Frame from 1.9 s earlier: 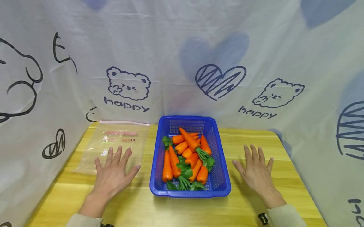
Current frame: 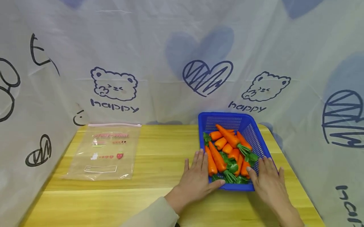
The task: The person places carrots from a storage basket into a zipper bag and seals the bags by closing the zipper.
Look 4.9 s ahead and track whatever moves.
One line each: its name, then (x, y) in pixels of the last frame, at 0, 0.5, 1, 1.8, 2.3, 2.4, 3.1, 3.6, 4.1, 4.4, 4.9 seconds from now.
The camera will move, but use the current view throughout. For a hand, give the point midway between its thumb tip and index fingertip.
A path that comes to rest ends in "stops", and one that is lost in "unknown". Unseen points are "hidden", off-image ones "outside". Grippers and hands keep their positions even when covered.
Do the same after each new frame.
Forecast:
blue plastic basket: (233, 151) (243, 149) (247, 148) (252, 147) stops
clear zipper bag with pink print: (105, 151) (105, 151) (105, 151) (105, 151) (105, 151) (105, 151) (111, 153) (124, 160) (146, 170) (145, 172) (138, 177)
left hand: (211, 163) (220, 162) (227, 161) (206, 156) (153, 145) (142, 144) (135, 156) (142, 169) (148, 185) (148, 181) (142, 184)
right hand: (250, 160) (261, 159) (267, 156) (223, 153) (215, 154) (216, 154) (214, 154) (214, 154) (207, 155) (190, 164) (188, 169)

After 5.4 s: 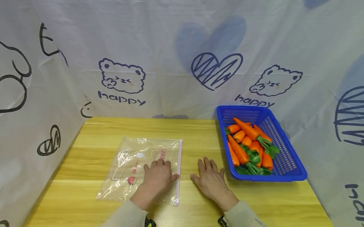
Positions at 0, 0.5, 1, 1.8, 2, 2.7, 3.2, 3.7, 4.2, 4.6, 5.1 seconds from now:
clear zipper bag with pink print: (144, 170) (144, 169) (172, 150) (166, 158) (168, 156) (174, 158) (178, 157) (176, 156) (175, 155) (175, 151) (178, 147)
left hand: (172, 169) (177, 164) (168, 133) unknown
right hand: (194, 164) (191, 163) (195, 131) (188, 132) (187, 137) (187, 141) (194, 141) (196, 140) (194, 140) (194, 140) (197, 141)

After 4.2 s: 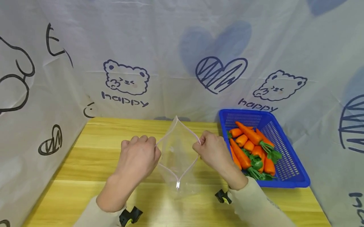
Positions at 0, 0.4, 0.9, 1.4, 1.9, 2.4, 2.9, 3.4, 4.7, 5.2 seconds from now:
clear zipper bag with pink print: (179, 159) (179, 155) (182, 152) (181, 152) (183, 152) (184, 158) (183, 156) (185, 157) (182, 159) (182, 159)
orange carrot with green leaves: (241, 155) (241, 155) (241, 155) (241, 155) (241, 155) (241, 155) (241, 155) (241, 155) (239, 143) (241, 141)
left hand: (151, 150) (163, 143) (162, 142) (158, 143) (163, 143) (165, 140) (170, 140) (172, 142) (169, 145) (168, 145)
right hand: (197, 144) (197, 143) (200, 145) (198, 142) (197, 141) (209, 147) (212, 140) (237, 145) (238, 148) (241, 144)

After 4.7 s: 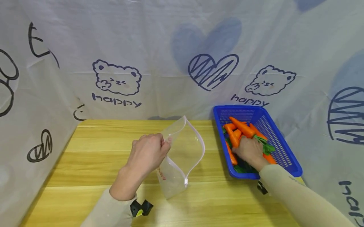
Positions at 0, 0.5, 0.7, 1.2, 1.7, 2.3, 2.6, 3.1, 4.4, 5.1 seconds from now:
clear zipper bag with pink print: (179, 158) (178, 158) (177, 158) (176, 156) (172, 154) (172, 153) (172, 152) (177, 155) (179, 154) (174, 152)
orange carrot with green leaves: (234, 139) (235, 137) (236, 135) (236, 132) (230, 131) (213, 133) (197, 144) (188, 144) (173, 152) (173, 152)
left hand: (165, 144) (164, 144) (163, 145) (158, 144) (154, 143) (154, 142) (157, 142) (168, 142) (164, 139) (143, 143)
right hand: (233, 144) (236, 140) (236, 140) (237, 138) (232, 137) (219, 142) (205, 151) (192, 152) (186, 140) (194, 138)

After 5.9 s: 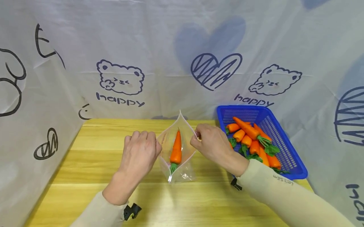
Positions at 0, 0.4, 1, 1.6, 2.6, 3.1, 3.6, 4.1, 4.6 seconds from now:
orange carrot with green leaves: (248, 129) (248, 129) (248, 129) (243, 124) (240, 133) (243, 127) (237, 125) (225, 130) (211, 137)
left hand: (151, 144) (153, 146) (156, 146) stops
right hand: (196, 138) (203, 132) (248, 123) (246, 132) (242, 136) (244, 131) (240, 131) (231, 133) (222, 141)

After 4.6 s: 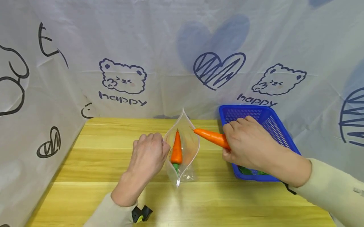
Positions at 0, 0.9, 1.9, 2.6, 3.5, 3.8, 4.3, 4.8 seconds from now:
clear zipper bag with pink print: (181, 149) (187, 152) (190, 152) (181, 149) stops
orange carrot with green leaves: (215, 138) (195, 145) (183, 143) (176, 146) stops
left hand: (160, 146) (173, 146) (175, 145) (162, 144) (153, 143) (155, 144) (158, 144) (161, 145)
right hand: (225, 142) (194, 147) (182, 141) (194, 137) (200, 134) (199, 136) (197, 138) (209, 134)

